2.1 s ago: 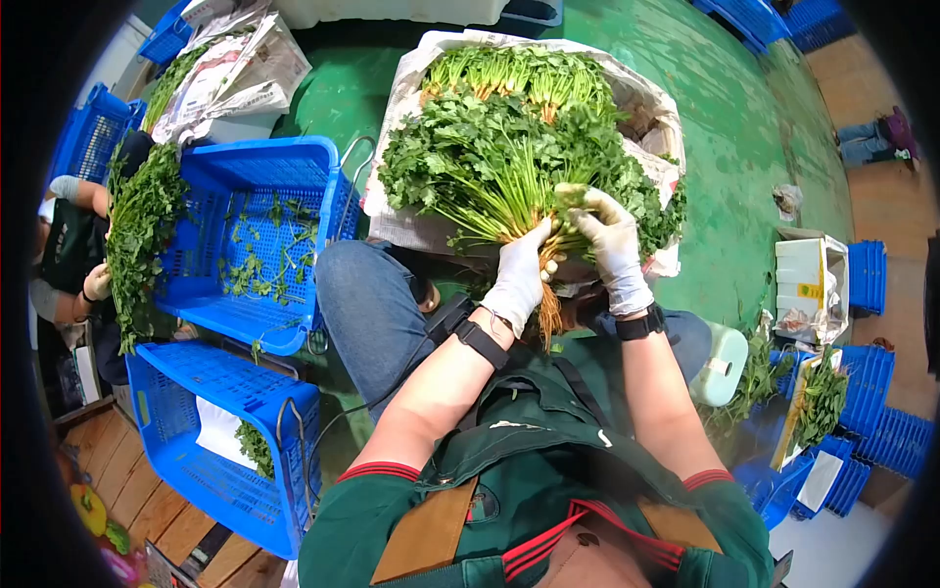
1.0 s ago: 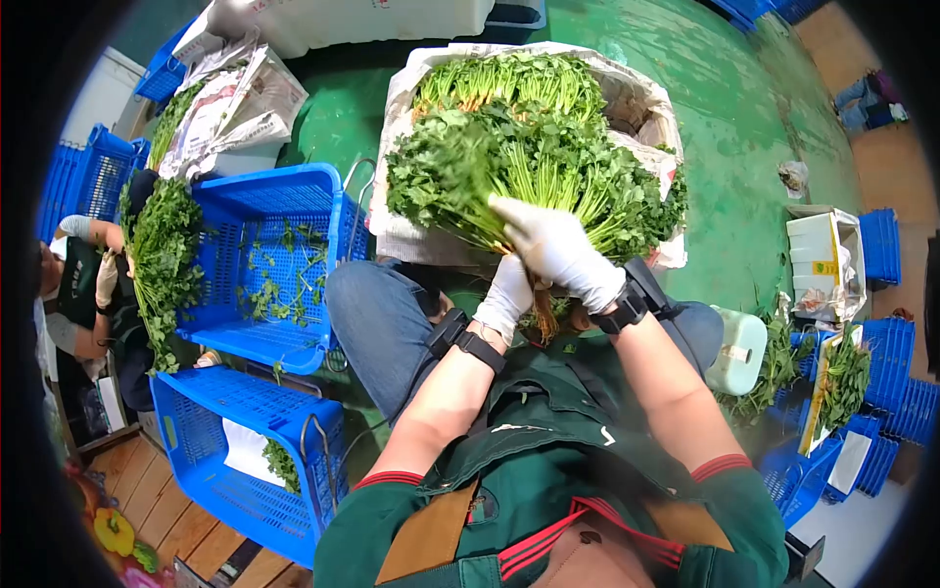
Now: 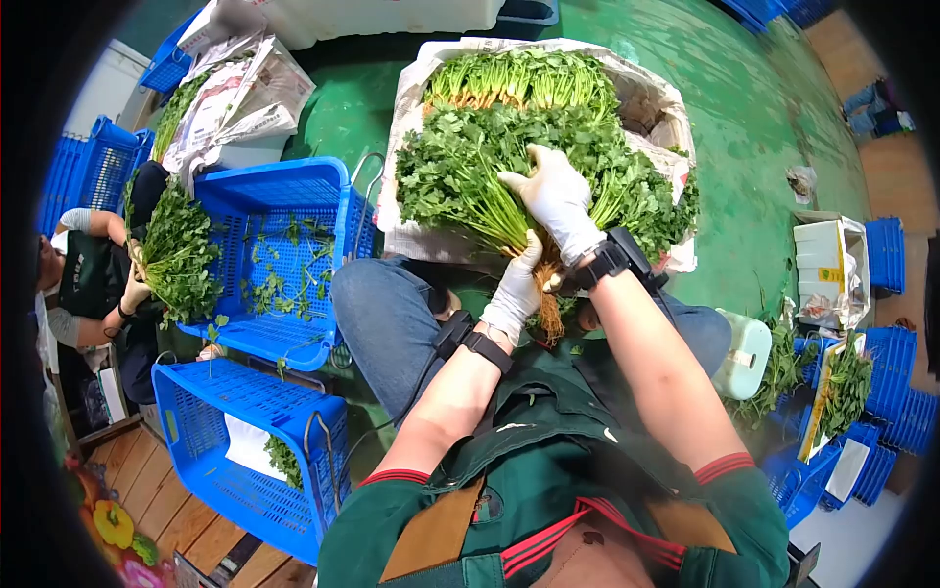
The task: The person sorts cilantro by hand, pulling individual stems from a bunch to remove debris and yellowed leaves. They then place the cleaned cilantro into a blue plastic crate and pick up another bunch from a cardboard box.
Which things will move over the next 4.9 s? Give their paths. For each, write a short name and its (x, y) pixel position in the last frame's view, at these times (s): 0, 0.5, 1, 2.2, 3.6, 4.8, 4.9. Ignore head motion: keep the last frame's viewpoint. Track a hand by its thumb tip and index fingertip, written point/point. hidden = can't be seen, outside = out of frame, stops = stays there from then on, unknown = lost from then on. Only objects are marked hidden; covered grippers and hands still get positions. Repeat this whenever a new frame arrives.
cilantro bunch with roots: (517, 198) (518, 199) (507, 196) (533, 194) (534, 182) (550, 177) (553, 184)
left hand: (531, 232)/(561, 238) (521, 224)/(559, 228) (523, 229)/(554, 225) (555, 232)/(572, 237) (569, 240)/(574, 247) (574, 237)/(579, 246) (581, 236)/(583, 247)
right hand: (516, 170)/(532, 152) (564, 194)/(561, 199) (497, 188)/(509, 179) (573, 224)/(566, 212) (541, 202)/(558, 198) (583, 239)/(592, 246) (587, 289)/(596, 283)

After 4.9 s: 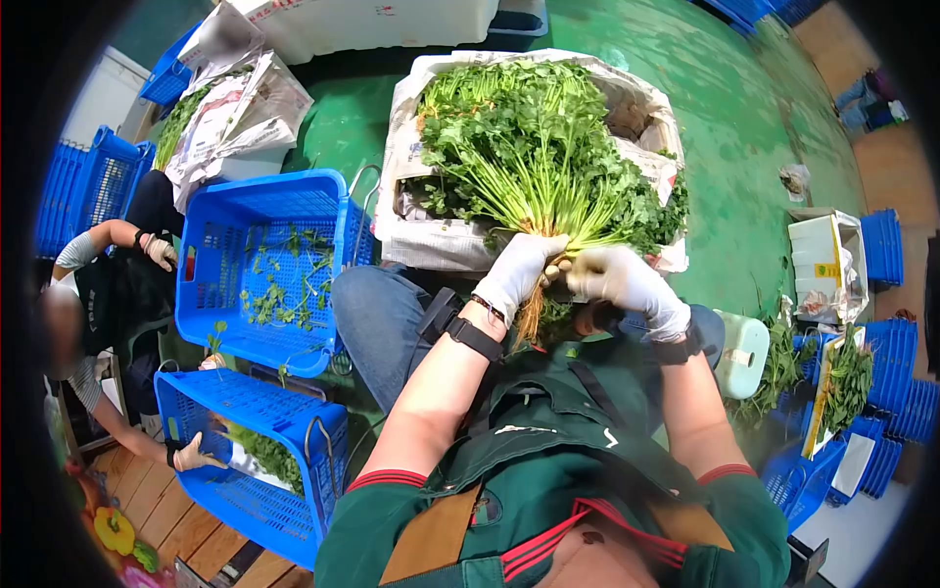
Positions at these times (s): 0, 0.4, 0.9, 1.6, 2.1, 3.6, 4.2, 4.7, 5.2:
right hand: (575, 287)/(584, 281) (564, 226)/(563, 201) (547, 210)/(561, 180) (564, 223)/(571, 222) (563, 228)/(572, 220) (569, 246)/(576, 242) (577, 296)/(594, 286) (541, 185)/(549, 189) (541, 223)/(545, 229)

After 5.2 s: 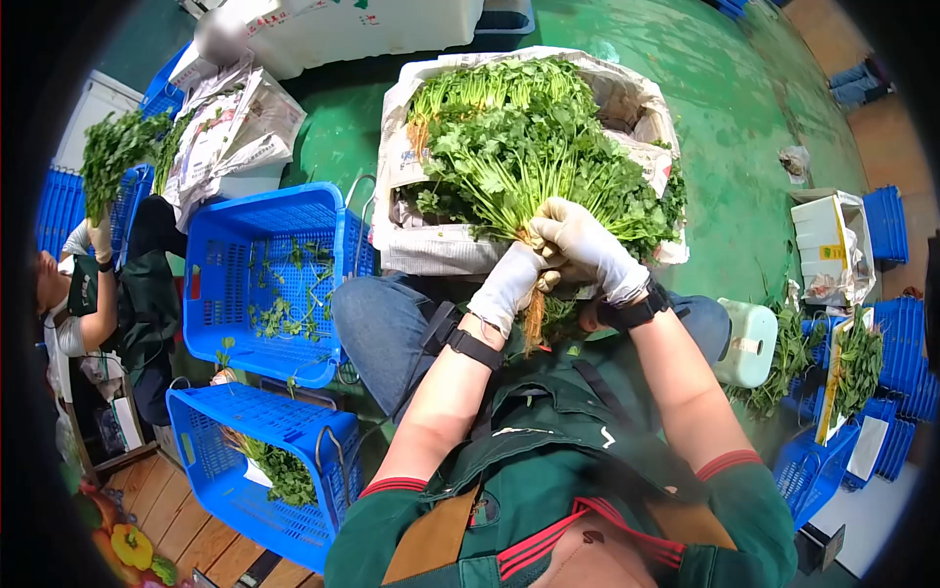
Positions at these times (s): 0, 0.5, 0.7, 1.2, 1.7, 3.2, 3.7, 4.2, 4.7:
left hand: (564, 248)/(561, 241) (545, 229)/(546, 229) (553, 246)/(554, 252) (570, 257)/(566, 243) (547, 230)/(562, 242) (557, 243)/(559, 244) (556, 238)/(563, 248) stops
right hand: (532, 225)/(536, 231) (542, 240)/(543, 228) (558, 250)/(562, 240) (555, 222)/(549, 179) (574, 220)/(572, 197) (539, 241)/(539, 234) (573, 263)/(573, 262) (534, 192)/(539, 173) (554, 202)/(553, 203)

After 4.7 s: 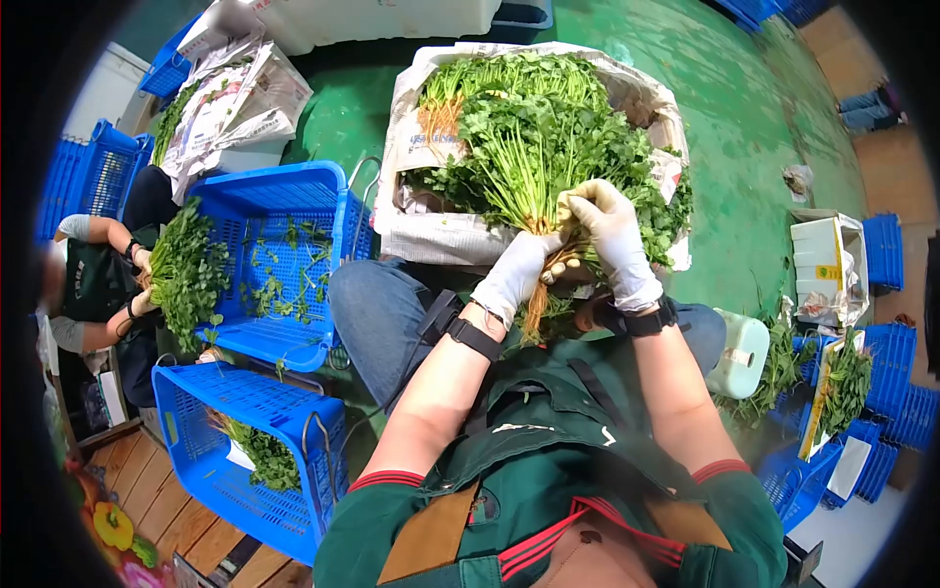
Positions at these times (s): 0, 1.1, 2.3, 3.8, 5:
cilantro bunch with roots: (540, 176) (570, 171) (570, 177) (570, 163) (567, 160)
left hand: (564, 233)/(574, 237) (586, 252)/(583, 250) (582, 228)/(584, 241) (568, 239)/(576, 242) (576, 249)/(571, 247)
right hand: (568, 199)/(567, 200) (566, 209)/(568, 182) (576, 213)/(577, 213) (555, 190)/(562, 189) (544, 204)/(542, 174)

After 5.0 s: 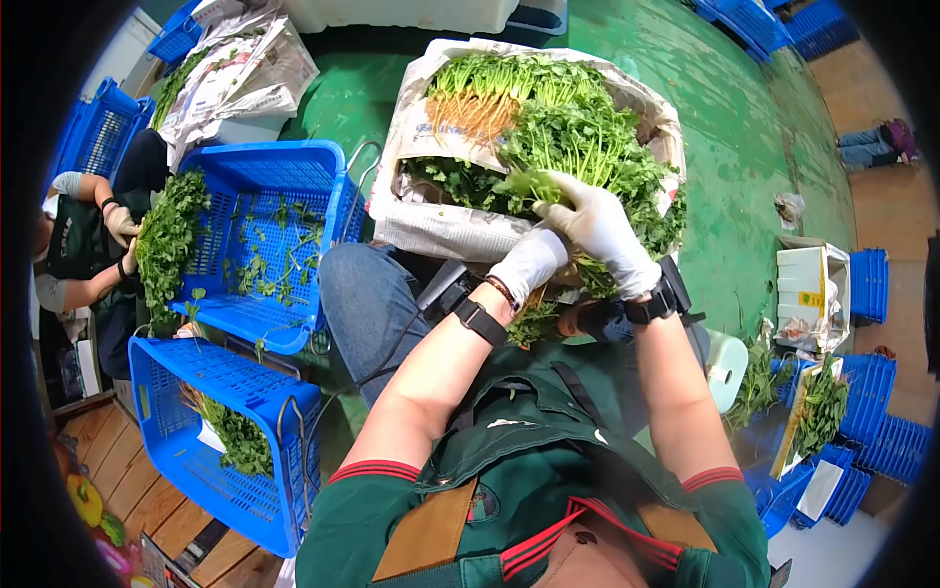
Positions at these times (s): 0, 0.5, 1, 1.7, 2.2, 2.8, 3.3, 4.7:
cilantro bunch with roots: (573, 165) (569, 165) (585, 183) (577, 173) (590, 194) (613, 185) (742, 137) (577, 178)
left hand: (571, 253)/(565, 250) (574, 243)/(577, 250) (589, 230)/(584, 250) (594, 241)/(583, 254) (582, 234)/(579, 245) (601, 246)/(595, 244) (701, 122)/(694, 96) (571, 220)/(573, 215)
right hand: (549, 204)/(550, 175) (571, 212)/(568, 209) (691, 262)/(678, 262) (572, 203)/(577, 189) (587, 293)/(586, 298) (606, 281)/(590, 301) (748, 130)/(673, 87) (576, 241)/(563, 228)

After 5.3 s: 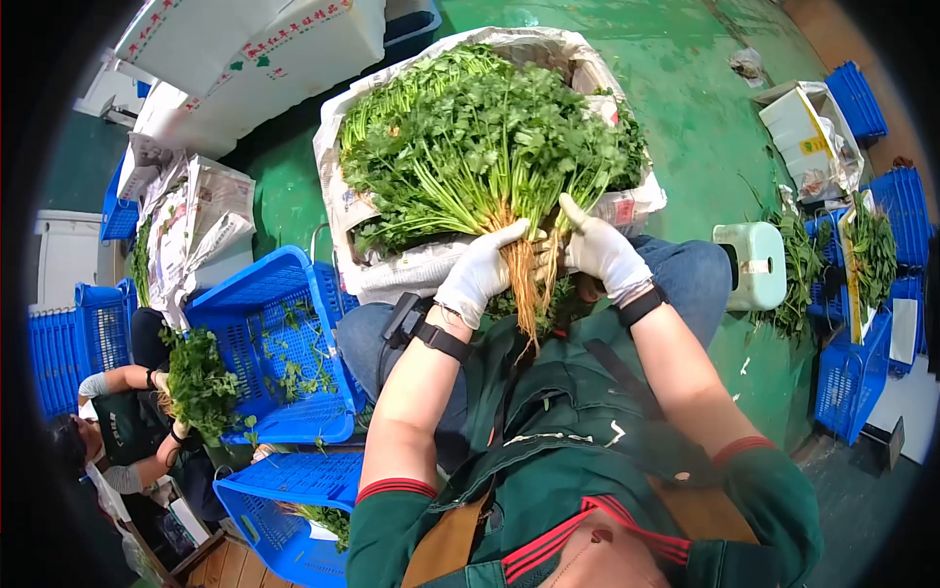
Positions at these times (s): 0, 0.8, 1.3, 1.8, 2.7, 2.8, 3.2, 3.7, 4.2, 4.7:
left hand: (520, 223)/(539, 227) (516, 208)/(546, 217) (533, 230)/(544, 230) (539, 238)/(542, 234) (533, 226)/(542, 230) (525, 216)/(543, 222) (537, 218)/(543, 224) (533, 227)/(541, 226) stops
right hand: (555, 210)/(540, 226) (539, 202)/(548, 211) (579, 212)/(571, 215) (541, 213)/(563, 215) (516, 191)/(542, 201) (527, 177)/(542, 195) (567, 201)/(566, 204) (575, 178)/(579, 190) (580, 184)/(581, 193) (548, 270)/(549, 254)

